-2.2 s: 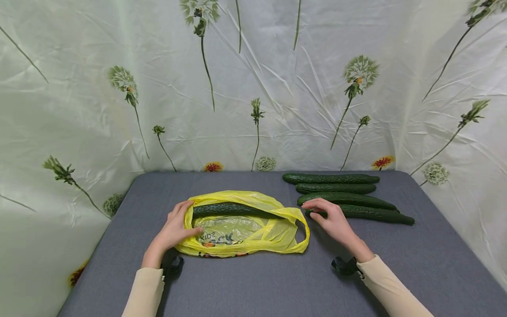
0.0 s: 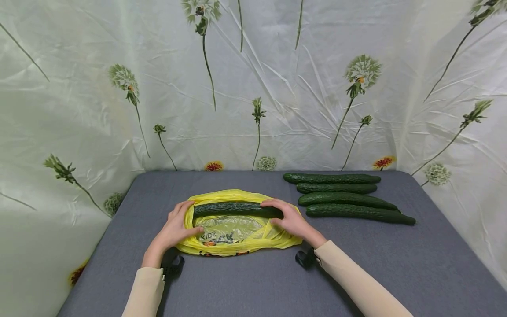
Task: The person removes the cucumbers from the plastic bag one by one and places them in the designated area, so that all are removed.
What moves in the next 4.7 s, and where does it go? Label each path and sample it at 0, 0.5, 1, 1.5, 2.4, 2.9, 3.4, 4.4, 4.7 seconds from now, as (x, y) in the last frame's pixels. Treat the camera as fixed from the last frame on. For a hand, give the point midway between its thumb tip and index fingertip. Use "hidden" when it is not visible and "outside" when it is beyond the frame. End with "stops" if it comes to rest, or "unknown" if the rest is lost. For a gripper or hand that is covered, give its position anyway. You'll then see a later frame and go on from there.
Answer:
right hand: (261, 214) (253, 212) (253, 211) (256, 210) (252, 218) (239, 218) (238, 217) (243, 213) (244, 211)

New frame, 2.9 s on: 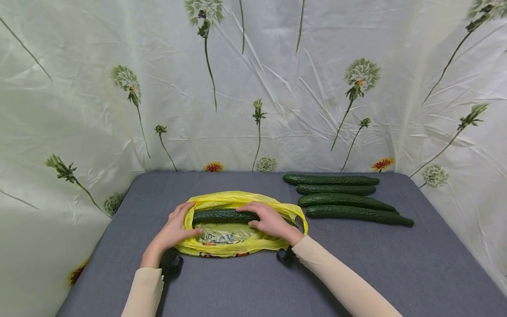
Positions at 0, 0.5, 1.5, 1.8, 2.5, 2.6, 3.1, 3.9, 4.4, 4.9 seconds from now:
long green cucumber: (243, 216) (243, 217) (246, 214) (247, 211) (244, 213) (242, 214) (237, 214) (256, 213) (271, 215) (288, 217)
right hand: (239, 218) (238, 217) (243, 214) (245, 212) (243, 213) (242, 214) (237, 215) (254, 215) (269, 217) (285, 218)

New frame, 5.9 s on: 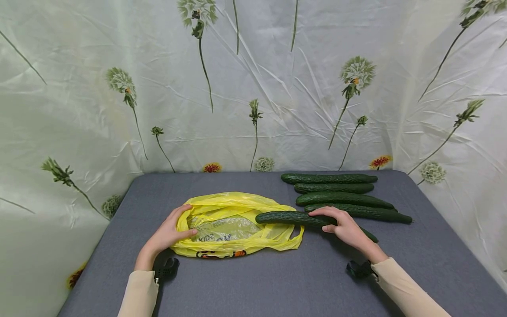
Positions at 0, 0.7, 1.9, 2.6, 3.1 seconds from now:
long green cucumber: (317, 220) (332, 221) (358, 222) (365, 222) (364, 222)
right hand: (314, 222) (328, 224) (355, 224) (364, 224) (363, 223)

